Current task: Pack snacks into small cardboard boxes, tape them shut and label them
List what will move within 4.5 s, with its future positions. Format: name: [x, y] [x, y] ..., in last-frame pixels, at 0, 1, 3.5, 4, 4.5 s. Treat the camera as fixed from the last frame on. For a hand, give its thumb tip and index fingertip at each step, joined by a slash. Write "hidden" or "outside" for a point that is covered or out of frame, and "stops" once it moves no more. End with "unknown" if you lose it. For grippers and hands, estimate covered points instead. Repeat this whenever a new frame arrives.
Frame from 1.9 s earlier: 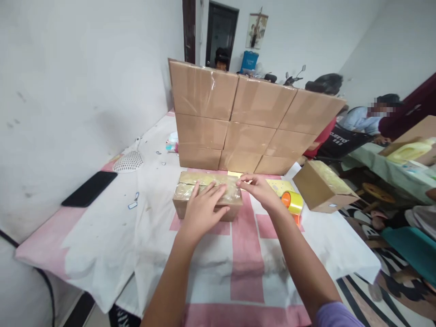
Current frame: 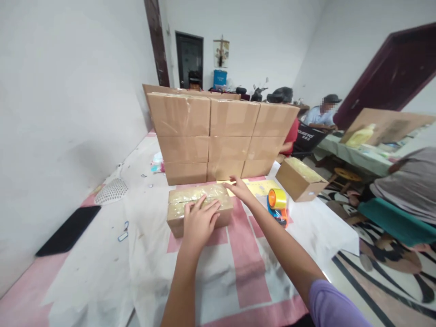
small taped cardboard box: [199, 209] [341, 230] [307, 196] stops
left hand: [218, 213]/[223, 206] [230, 221]/[231, 224] unknown
right hand: [222, 187]/[226, 179] [358, 260]/[422, 258] [156, 210]/[157, 214] [156, 209]/[157, 213] [159, 202]/[158, 208]

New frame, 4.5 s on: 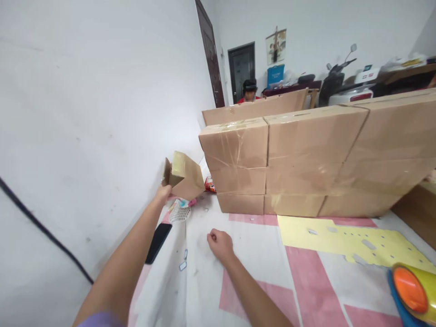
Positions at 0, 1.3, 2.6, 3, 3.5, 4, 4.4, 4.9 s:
small cardboard box with flaps: hidden [276, 290] [300, 300] [279, 292] [279, 292] [270, 294] [287, 287] [285, 281]
pink and white snack pack: [185, 202] [185, 202] [189, 196] [173, 223] outside [315, 298] [285, 316] [285, 316]
right hand: [211, 236]/[210, 241] outside/[320, 302] outside/[358, 306] outside/[403, 324] outside/[316, 263] [339, 323]/[321, 254] outside/[298, 286] outside/[328, 288]

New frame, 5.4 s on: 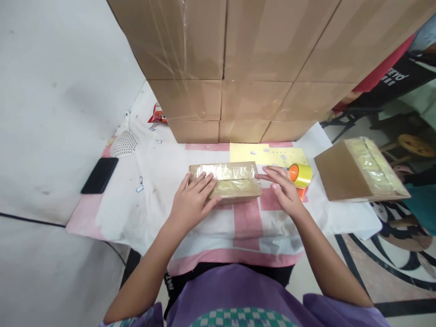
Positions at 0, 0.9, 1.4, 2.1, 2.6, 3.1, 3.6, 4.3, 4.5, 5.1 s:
small cardboard box with flaps: [225, 183] [224, 191] [224, 191] [224, 191] [224, 191] [222, 195] [226, 189] [225, 193] stops
tape dispenser with yellow tape roll: [299, 179] [289, 226] [306, 272] [294, 195] stops
small blue-bordered label: [139, 189] [139, 189] [139, 189] [139, 189] [139, 189] [139, 189] [139, 189] [134, 192] [159, 207] [217, 253]
strip of clear tape: hidden hidden hidden [196, 236] [213, 252] [191, 194] hidden hidden hidden hidden
left hand: [216, 196]/[220, 178] [287, 253]/[285, 255] [249, 260]/[249, 262] [201, 249]/[182, 220] [216, 254]/[207, 225] [199, 215]/[185, 194] [192, 207]/[188, 192] [129, 189]/[132, 184] [152, 218]/[150, 207] [210, 272]/[217, 279]
right hand: [275, 183]/[267, 167] [320, 232]/[284, 225] [361, 256]/[327, 255] [303, 191]/[313, 189] [222, 263]/[223, 266] [191, 184]/[197, 185] [210, 155]/[220, 150] [273, 225]/[276, 231] [233, 239]/[232, 242] [223, 280]/[220, 282]

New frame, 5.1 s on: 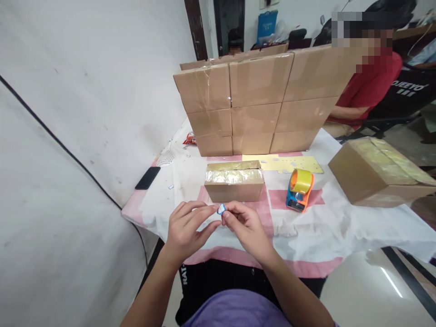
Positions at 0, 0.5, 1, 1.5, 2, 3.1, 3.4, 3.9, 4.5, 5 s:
small blue-bordered label: [221, 210] [224, 219] [220, 204] [227, 215] hidden [261, 181] [260, 182] stops
left hand: [215, 216]/[217, 210] [218, 221]/[222, 220] [217, 206]/[217, 210] [223, 216]/[225, 221] [224, 216]/[227, 215] [223, 173]/[221, 165] [224, 173]/[220, 165] [224, 173]/[221, 165] [225, 174]/[225, 163] [226, 173]/[225, 163]
right hand: [222, 211]/[221, 218] [228, 224]/[221, 226] [282, 167]/[282, 176] [272, 165]/[276, 163] [266, 164]/[269, 178] [265, 179]/[265, 188] stops

